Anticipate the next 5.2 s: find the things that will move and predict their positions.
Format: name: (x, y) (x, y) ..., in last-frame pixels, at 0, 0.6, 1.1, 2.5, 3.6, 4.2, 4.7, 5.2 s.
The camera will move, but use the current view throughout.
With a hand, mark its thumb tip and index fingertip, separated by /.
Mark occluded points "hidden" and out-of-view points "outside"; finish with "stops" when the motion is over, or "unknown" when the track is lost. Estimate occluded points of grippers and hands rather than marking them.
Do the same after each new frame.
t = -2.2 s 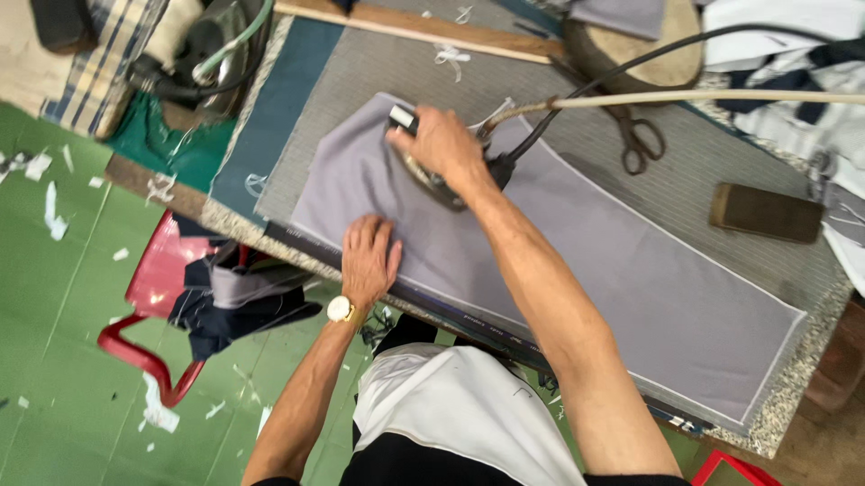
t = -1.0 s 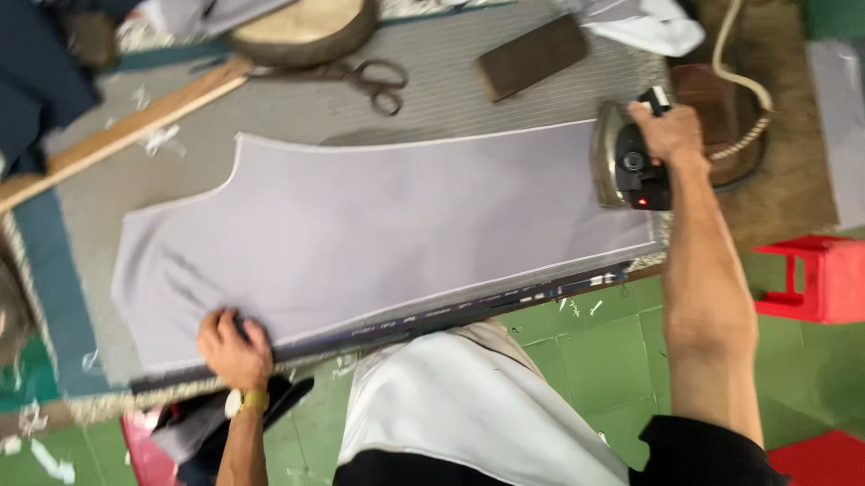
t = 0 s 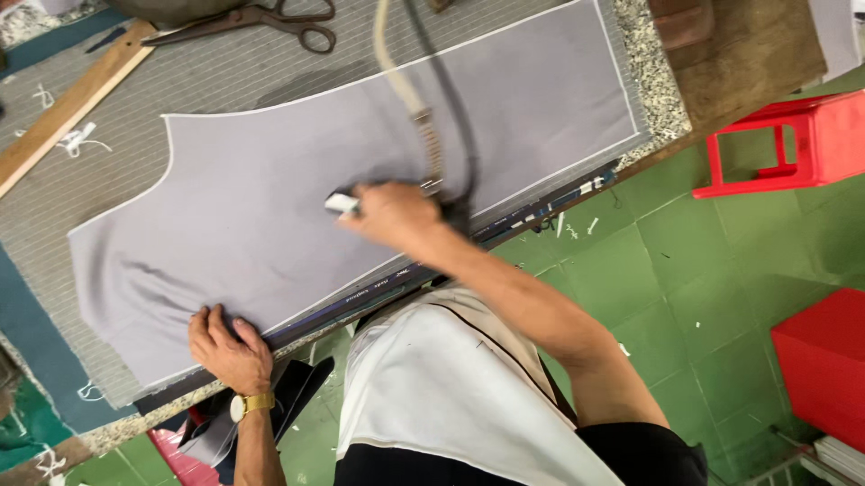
black and steel steam iron with cream hose: (399, 213) (622, 120) (411, 196) (401, 177) (620, 63) (513, 184) (264, 288) (410, 203)
lavender-gray trouser panel: (354, 186) (339, 202) (360, 182) (338, 192) (343, 195) (338, 202) (381, 181) (381, 181)
left hand: (238, 320)/(218, 306) (234, 322)/(217, 308) (237, 322)/(217, 309) (238, 320)/(218, 306) (236, 321)/(214, 308) (241, 328)/(218, 315) (162, 425)/(143, 419) (273, 277)/(263, 265)
right hand: (339, 220)/(362, 208) (615, 72)/(639, 88) (347, 222)/(366, 203) (345, 197)/(368, 180) outside/(633, 32) (483, 172)/(509, 170) (215, 360)/(241, 325) (349, 238)/(365, 224)

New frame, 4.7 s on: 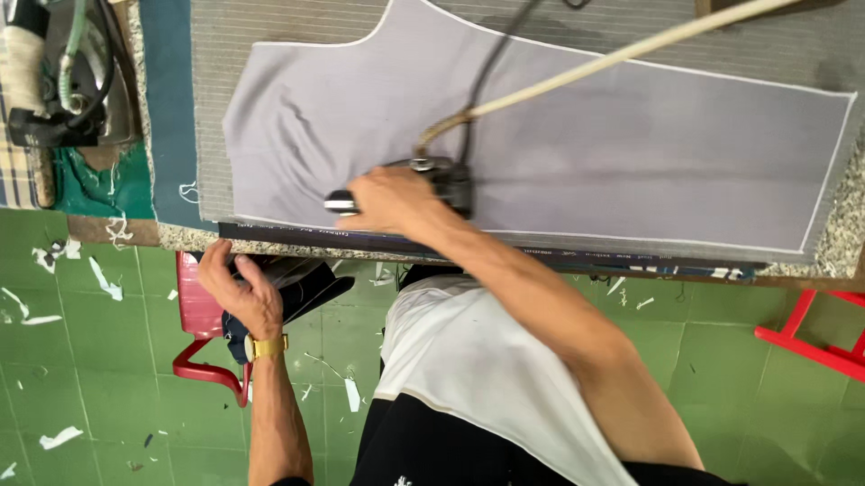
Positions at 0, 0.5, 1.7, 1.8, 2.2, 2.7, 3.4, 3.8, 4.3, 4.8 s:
black and steel steam iron with cream hose: (406, 193) (568, 195) outside outside outside stops
lavender-gray trouser panel: (520, 142) (520, 142) (520, 142) (520, 142) (523, 155) (548, 148) (544, 125) (525, 131) (556, 113) (561, 107)
left hand: (240, 256)/(229, 242) (414, 187)/(412, 172) (448, 199)/(440, 186) (413, 179)/(399, 165) (330, 80)/(330, 45) (303, 53)/(309, 40) (316, 164)/(332, 134) (298, 123)/(281, 134) (344, 61)/(324, 9) (521, 165)/(522, 178)
right hand: (331, 231)/(359, 213) (505, 194)/(515, 189) unknown

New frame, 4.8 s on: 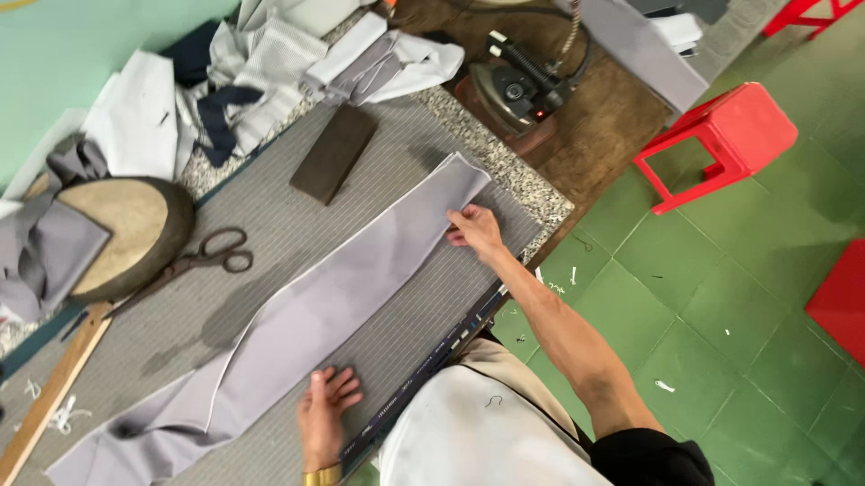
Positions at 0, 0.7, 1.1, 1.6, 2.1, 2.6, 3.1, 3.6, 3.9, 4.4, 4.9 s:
lavender-gray trouser panel: (304, 317) (587, 241) (731, 92) (647, 53) hidden hidden hidden hidden hidden hidden hidden
lavender-gray trouser panel: outside outside outside outside outside outside outside outside outside (289, 275) (292, 303)
left hand: (316, 375)/(336, 370) (466, 182)/(439, 155) outside outside (539, 176)/(542, 170) outside outside outside outside (261, 384)/(240, 382) (118, 435)/(118, 426)
right hand: (447, 213)/(454, 222) (803, 283)/(811, 285) outside (753, 160)/(750, 166) (616, 118)/(615, 115) outside outside outside (186, 334)/(151, 326) (411, 222)/(394, 208) (405, 275)/(398, 266)

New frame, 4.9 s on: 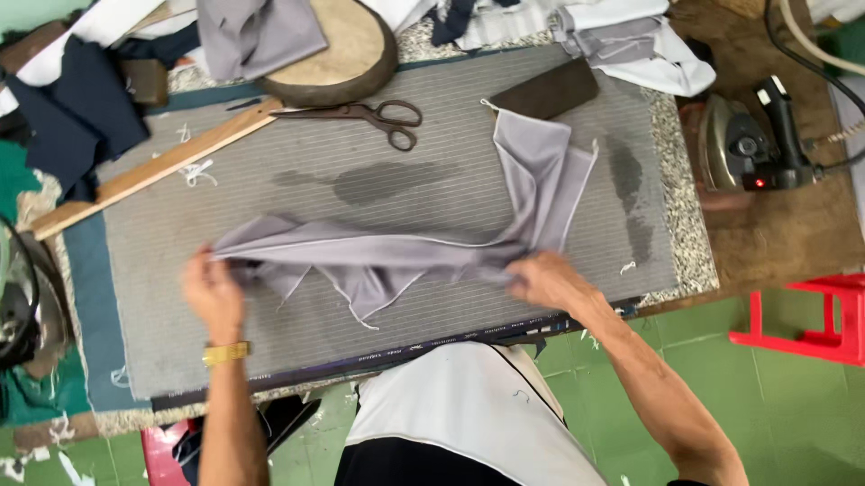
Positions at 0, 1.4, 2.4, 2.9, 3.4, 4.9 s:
lavender-gray trouser panel: (419, 254) (389, 152) (385, 233) (376, 235) stops
right hand: (513, 286)/(509, 273) (704, 158)/(696, 152) (506, 142)/(524, 105) (403, 151)/(404, 125) (394, 205)/(390, 169) (618, 171)/(636, 139)

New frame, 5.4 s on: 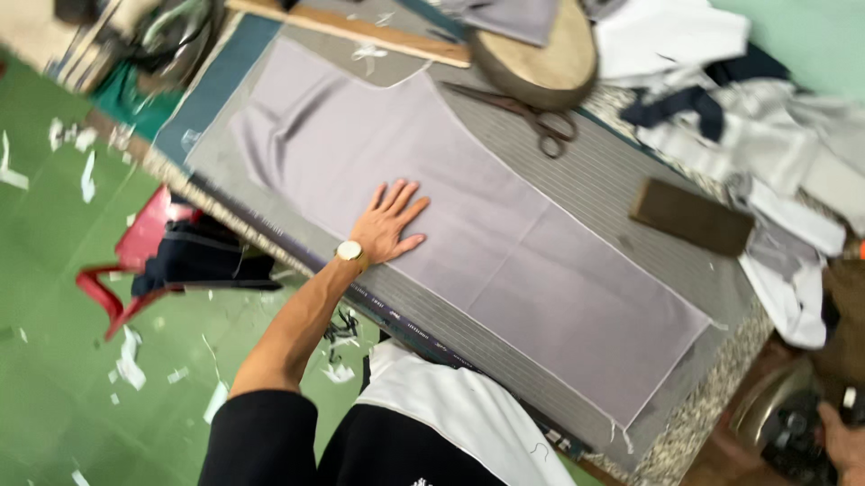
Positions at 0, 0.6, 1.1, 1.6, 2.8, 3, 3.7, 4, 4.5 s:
black and steel steam iron with cream hose: (791, 425) (711, 416) (476, 251) (398, 137) (685, 338) (691, 351) (526, 197) (491, 251) (522, 205)
left hand: (424, 237)/(427, 199) (425, 235)/(427, 196) (413, 226)/(414, 192) (358, 156)/(353, 122) (358, 152)/(353, 116) stops
right hand: (821, 392)/(825, 410) (724, 389)/(763, 398) (448, 218)/(476, 224) (362, 95)/(392, 105) (713, 294)/(706, 323) (718, 306)/(712, 339) (527, 144)/(532, 167) (481, 209)/(495, 231) (528, 155)/(537, 177)

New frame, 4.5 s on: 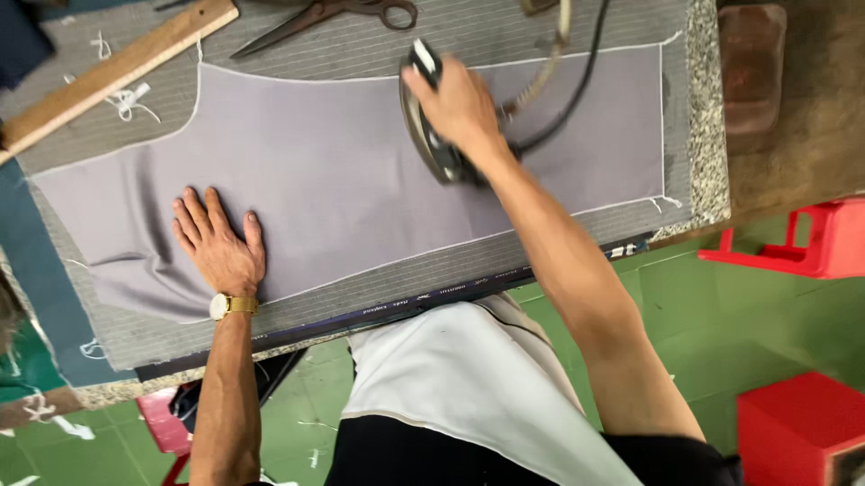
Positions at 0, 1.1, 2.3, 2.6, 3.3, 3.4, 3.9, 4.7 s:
black and steel steam iron with cream hose: (443, 124) (683, 167) (390, 144) (587, 94) (411, 232) (357, 254) (360, 271) (755, 170)
left hand: (251, 212)/(209, 188) (261, 218)/(218, 194) (231, 267)/(201, 252) (223, 267)/(196, 258) (213, 267)/(192, 256) (179, 279)/(169, 264) (240, 238)/(235, 225) (373, 225)/(359, 216)
right hand: (407, 74)/(431, 85) (680, 117)/(692, 118) (329, 117)/(361, 122) (561, 31)/(585, 59) (365, 260)/(368, 236) (306, 300)/(318, 275) (305, 310)/(323, 292) (728, 142)/(736, 156)

